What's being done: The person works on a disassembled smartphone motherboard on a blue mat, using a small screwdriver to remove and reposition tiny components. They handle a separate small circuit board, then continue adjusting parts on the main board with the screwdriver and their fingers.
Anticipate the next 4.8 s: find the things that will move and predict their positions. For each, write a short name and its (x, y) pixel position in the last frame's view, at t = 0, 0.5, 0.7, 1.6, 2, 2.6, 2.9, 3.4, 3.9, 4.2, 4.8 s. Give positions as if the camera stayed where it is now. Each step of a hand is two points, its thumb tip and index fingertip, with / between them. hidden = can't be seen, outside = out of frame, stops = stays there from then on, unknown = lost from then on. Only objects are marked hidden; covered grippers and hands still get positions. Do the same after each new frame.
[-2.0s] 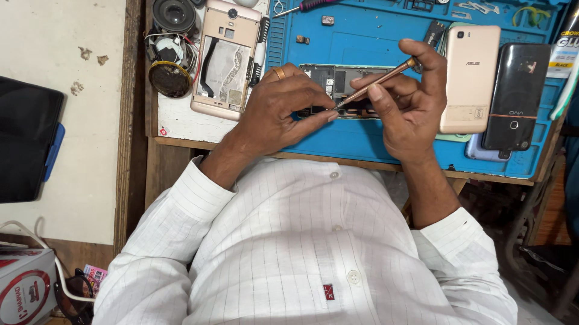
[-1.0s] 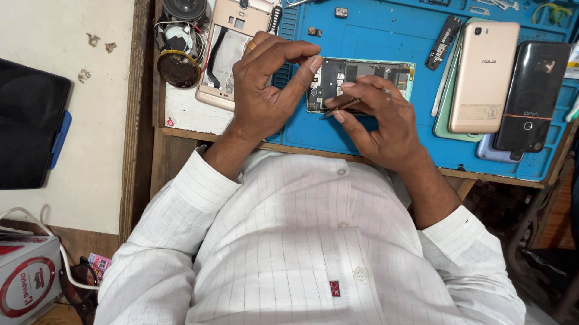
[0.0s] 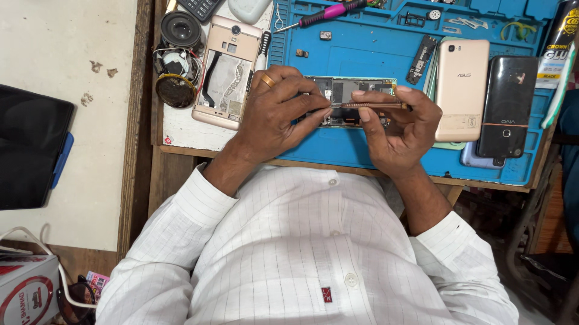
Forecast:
copper-coloured precision screwdriver: (371, 106) (381, 100) (381, 102) (378, 109) (376, 110) (376, 86) (341, 64) (329, 77) (325, 79) (318, 80) (316, 79)
left hand: (328, 115)/(324, 106) (324, 112)/(326, 102) (325, 114)/(326, 106) (325, 116)/(326, 110) (325, 117)/(327, 108) (279, 64)/(284, 50) (303, 130)/(302, 79) (309, 135)/(312, 83) (310, 135)/(311, 82) (309, 136)/(309, 85) (304, 141)/(307, 83)
right hand: (366, 109)/(398, 91) (375, 105)/(413, 82) (376, 107)/(415, 84) (370, 113)/(410, 94) (366, 113)/(406, 94) (370, 89)/(419, 44) (334, 70)/(354, 30) (322, 82)/(332, 45) (319, 84)/(327, 48) (313, 88)/(316, 51) (312, 91)/(313, 53)

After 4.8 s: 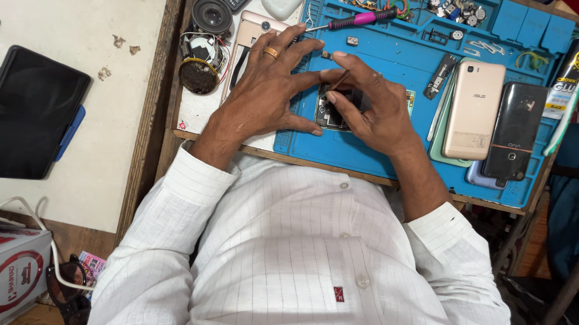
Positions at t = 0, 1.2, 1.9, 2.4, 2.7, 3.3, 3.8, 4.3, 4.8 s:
copper-coloured precision screwdriver: (338, 83) hidden hidden hidden hidden (315, 86) (312, 89) (353, 89) (398, 90)
left hand: (314, 142)/(324, 86) (296, 132)/(300, 82) (290, 130)/(293, 92) (292, 131)/(297, 89) (294, 134)/(302, 83) (303, 138)/(310, 72) (306, 137)/(314, 75) (305, 138)/(310, 79) (304, 139)/(308, 82)
right hand: (331, 94)/(341, 58) (299, 101)/(295, 75) (294, 112)/(292, 83) (297, 108)/(288, 79) (296, 106)/(288, 76) (304, 95)/(307, 65) (305, 97)/(309, 71) (307, 102)/(308, 76) (293, 97)/(290, 76)

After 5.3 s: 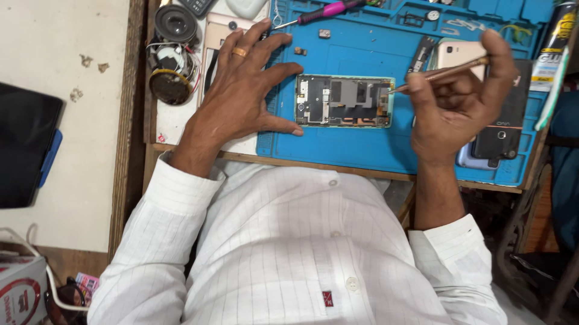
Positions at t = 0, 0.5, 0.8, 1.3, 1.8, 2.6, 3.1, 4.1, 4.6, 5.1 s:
copper-coloured precision screwdriver: (441, 74) (435, 78) (434, 80) (397, 82) (392, 85) (410, 81) (442, 77) (472, 61) (442, 44) (462, 58)
right hand: (412, 75)/(481, 41) (412, 80)/(474, 54) (411, 79)/(473, 57) (389, 81)/(424, 52) (378, 84)/(407, 52) (397, 79)/(437, 55) (427, 72)/(484, 52) (466, 57)/(461, 44) (403, 82)/(436, 58) (442, 82)/(442, 81)

